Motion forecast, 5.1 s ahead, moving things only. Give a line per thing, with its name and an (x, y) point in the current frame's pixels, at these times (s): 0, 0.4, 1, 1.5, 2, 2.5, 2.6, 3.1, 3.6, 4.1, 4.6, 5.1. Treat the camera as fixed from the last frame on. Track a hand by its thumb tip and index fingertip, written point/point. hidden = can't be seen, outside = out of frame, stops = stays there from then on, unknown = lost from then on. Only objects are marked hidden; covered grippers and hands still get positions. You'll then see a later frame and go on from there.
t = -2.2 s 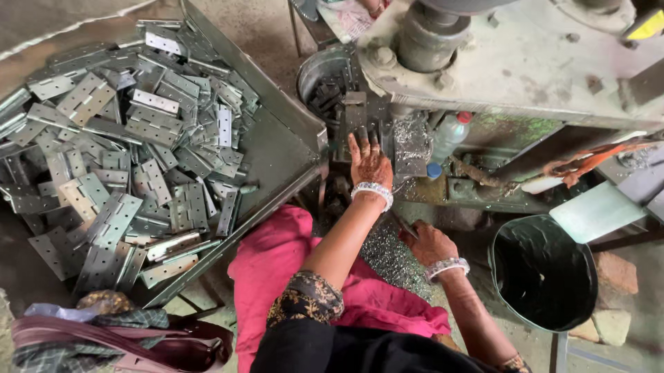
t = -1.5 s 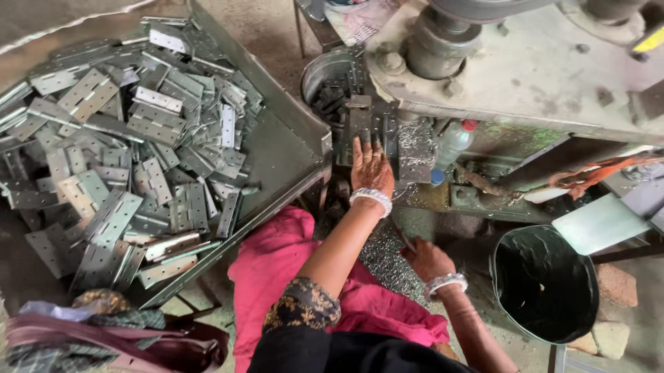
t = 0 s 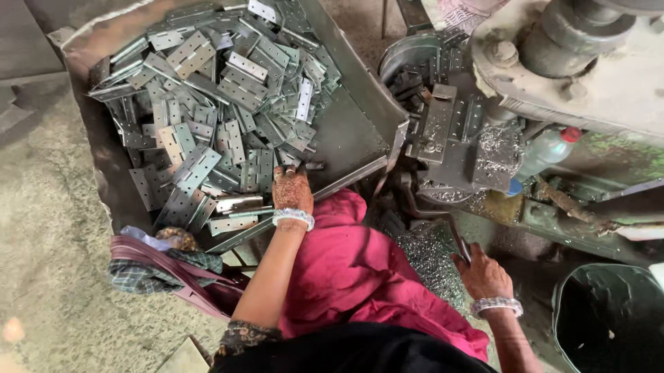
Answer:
metal machine lever: (460, 241) (462, 236) (462, 239) (461, 246) (456, 255) (456, 250) (460, 247) (464, 238) (468, 239) (459, 247) stops
steel hinge: (289, 176) (285, 171) (459, 169) (458, 152) (459, 148) (458, 138) (460, 130) (465, 131) (460, 150) (462, 150) (464, 140) (465, 129)
left hand: (307, 177)/(304, 163) (292, 173)/(290, 171) (461, 186)/(450, 171) (463, 168)/(454, 144) (459, 170)/(456, 153) (455, 162)/(456, 143) (456, 157)/(457, 139) (457, 164)/(452, 143) (482, 161)/(470, 159) (466, 171)/(455, 159) (464, 167)/(458, 146) (456, 164)/(458, 147)
right hand: (453, 256)/(471, 253) (458, 248)/(476, 244) (458, 250)/(475, 243) (453, 256)/(469, 253) (453, 259)/(466, 260) (452, 259)/(466, 261) (451, 257)/(464, 258) (466, 248)/(481, 239) (463, 244)/(481, 232) (456, 254)/(474, 253) (452, 256)/(467, 261) (451, 255)/(464, 255)

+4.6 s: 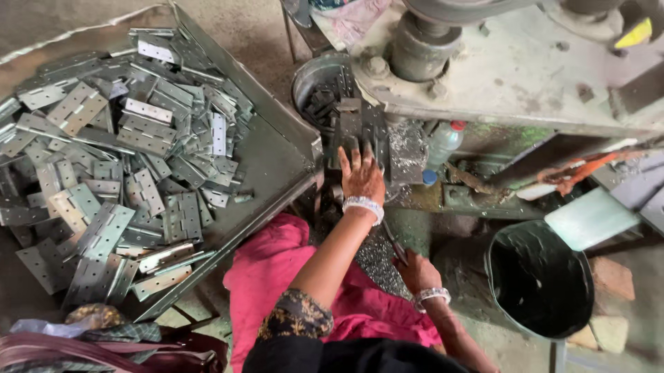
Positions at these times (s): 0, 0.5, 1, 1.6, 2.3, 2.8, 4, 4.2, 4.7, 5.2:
metal machine lever: (397, 249) (397, 245) (399, 244) (397, 230) (393, 229) (396, 232) (398, 250) (396, 234) (398, 248) (399, 249)
steel hinge: (375, 145) (373, 135) (371, 125) (371, 125) (371, 125) (371, 125) (371, 125) (371, 125) hidden hidden
steel hinge: (183, 217) (183, 217) (183, 217) (183, 217) (177, 201) (371, 171) (370, 157) (371, 153) (373, 142) (373, 130)
left hand: (382, 168)/(373, 151) (374, 167)/(373, 151) (356, 179)/(353, 170) (222, 182)/(220, 183) (188, 210)/(173, 209) (375, 191)/(375, 170) (377, 178)/(368, 163) (379, 172)/(372, 156) (373, 166)/(371, 150) (375, 155)/(372, 141)
right hand: (393, 251)/(407, 252) (392, 251)/(404, 248) (396, 254)/(408, 241) (409, 229)/(415, 215) (401, 232)/(409, 220) (396, 238)/(408, 224) (393, 253)/(407, 252) (399, 248)/(411, 247) (397, 251)/(410, 245) (392, 256)/(405, 248)

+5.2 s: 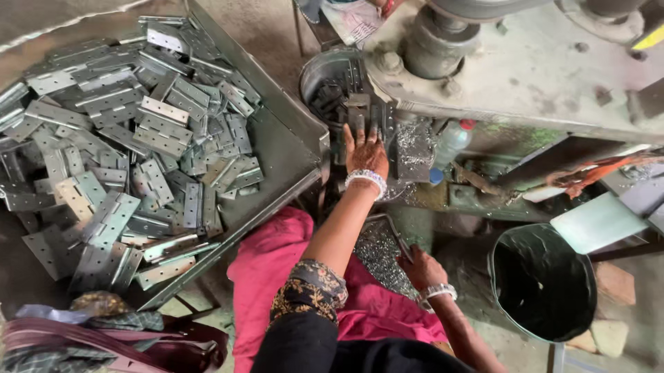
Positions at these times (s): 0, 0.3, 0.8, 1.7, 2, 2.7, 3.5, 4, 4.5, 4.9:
metal machine lever: (403, 247) (403, 224) (401, 220) (407, 222) (410, 223) (408, 226) (404, 243) (404, 238) (403, 245) (404, 216)
steel hinge: (381, 126) (383, 171) (385, 168) (389, 164) (388, 156) (383, 151) (382, 143) (382, 133) (383, 123) hidden
left hand: (382, 152)/(379, 138) (376, 189)/(375, 175) (337, 87)/(326, 83) (386, 165)/(382, 161) (404, 177)/(392, 158) (387, 172)/(381, 163) (382, 168)/(379, 160) (380, 165)/(376, 143) (381, 155)/(378, 139) (376, 136)/(369, 117)
right hand: (395, 253)/(408, 246) (412, 219)/(425, 205) (411, 225)/(422, 212) (416, 230)/(428, 218) (414, 231)/(428, 216) (407, 240)/(422, 233) (399, 250)/(411, 249) (401, 251)/(414, 254) (398, 251)/(412, 252) (415, 209)/(424, 203)

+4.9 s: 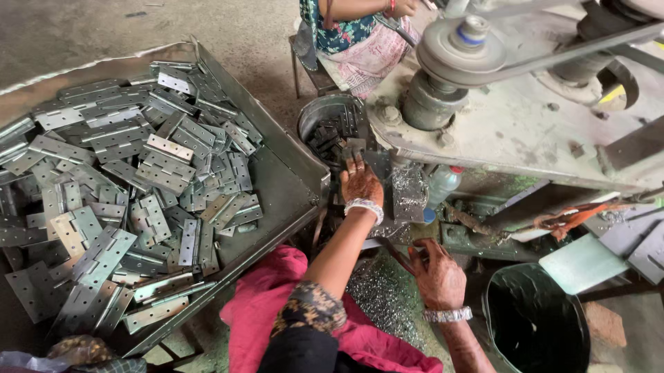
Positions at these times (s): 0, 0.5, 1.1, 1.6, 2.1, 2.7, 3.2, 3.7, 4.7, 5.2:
metal machine lever: (399, 257) (401, 261) (399, 257) (397, 254) (399, 261) (398, 280) (398, 286) (401, 279) (394, 260) (392, 260)
steel hinge: hidden hidden (251, 210) (297, 221) (378, 200) (377, 185) (379, 185) (378, 174) (381, 205) (386, 199)
left hand: (370, 177)/(364, 160) (251, 227)/(243, 215) (253, 223)/(242, 213) (288, 220)/(290, 211) (386, 220)/(374, 199) (378, 204)/(374, 187) (377, 209)/(375, 193) (376, 203)/(374, 186) (370, 232)/(365, 208) (382, 211)/(371, 202)
right hand: (410, 250)/(419, 244) (417, 261)/(424, 255) (413, 258)/(420, 258) (407, 258)/(417, 255) (397, 275)/(414, 266) (401, 285)/(413, 287) (394, 288)/(408, 291) (393, 288)/(406, 289) (393, 274)/(411, 267) (391, 278)/(407, 271)

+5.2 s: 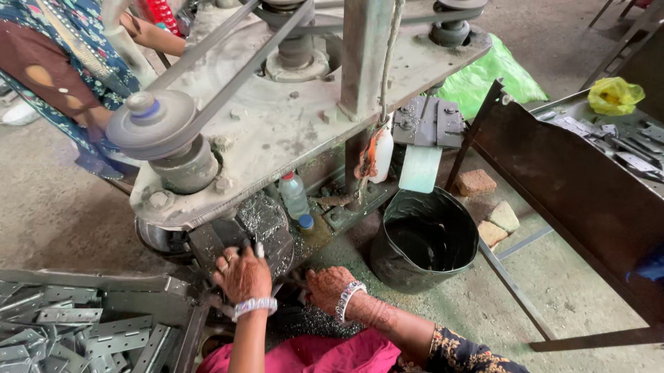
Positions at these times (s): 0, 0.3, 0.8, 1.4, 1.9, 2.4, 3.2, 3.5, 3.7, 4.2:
metal machine lever: (298, 281) (298, 285) (301, 289) (322, 296) (322, 294) (320, 286) (291, 282) (296, 280) (293, 280) (297, 284)
steel hinge: (245, 245) (248, 256) (244, 252) (229, 245) (221, 239) (216, 230) (209, 230) stops
steel hinge: (151, 349) (151, 349) (151, 349) (151, 349) (151, 349) (151, 349) (151, 340) (144, 343) (134, 347) (228, 267)
left hand: (258, 251)/(245, 251) (265, 274)/(248, 276) (263, 267)/(243, 254) (258, 256)/(242, 249) (252, 252)/(242, 242) (249, 250)/(238, 237) (170, 338)/(141, 336) (165, 337)/(144, 333) (155, 341)/(131, 339) (242, 278)/(234, 260)
right hand: (307, 296)/(317, 277) (303, 300)/(317, 282) (302, 299)/(317, 280) (323, 306)/(334, 296) (325, 303)/(336, 293) (322, 302)/(333, 288) (300, 273)/(298, 256) (304, 278)/(302, 263) (300, 280)/(299, 265) (302, 286)/(304, 268)

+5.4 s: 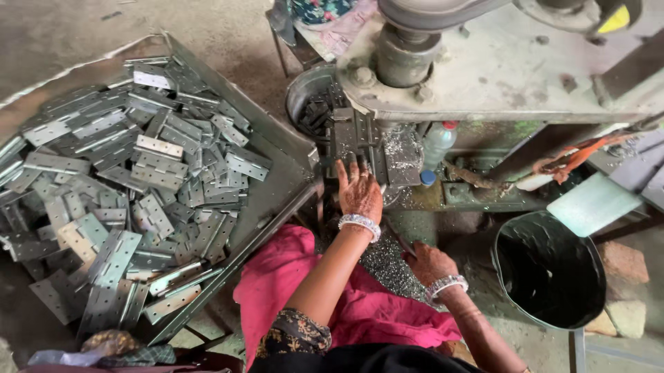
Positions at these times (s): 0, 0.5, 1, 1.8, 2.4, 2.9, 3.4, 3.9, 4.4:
metal machine lever: (404, 245) (404, 245) (403, 236) (403, 247) (399, 226) (398, 230) (400, 249) (405, 237) (403, 244)
steel hinge: (368, 166) (366, 157) (366, 152) (365, 136) (370, 177) (367, 181) (367, 162) (368, 146) (365, 137)
left hand: (380, 184)/(367, 169) (377, 179)/(367, 166) (379, 173)/(366, 159) (371, 161)/(366, 150) (378, 193)/(376, 180) (380, 194)/(366, 177) (378, 182)/(369, 164) (372, 167)/(366, 157) (372, 164)/(367, 147)
right hand: (403, 251)/(419, 250) (404, 249)/(416, 247) (404, 251)/(418, 248) (405, 254)/(416, 253) (407, 217)/(415, 206) (395, 241)/(413, 226) (399, 258)/(412, 257) stops

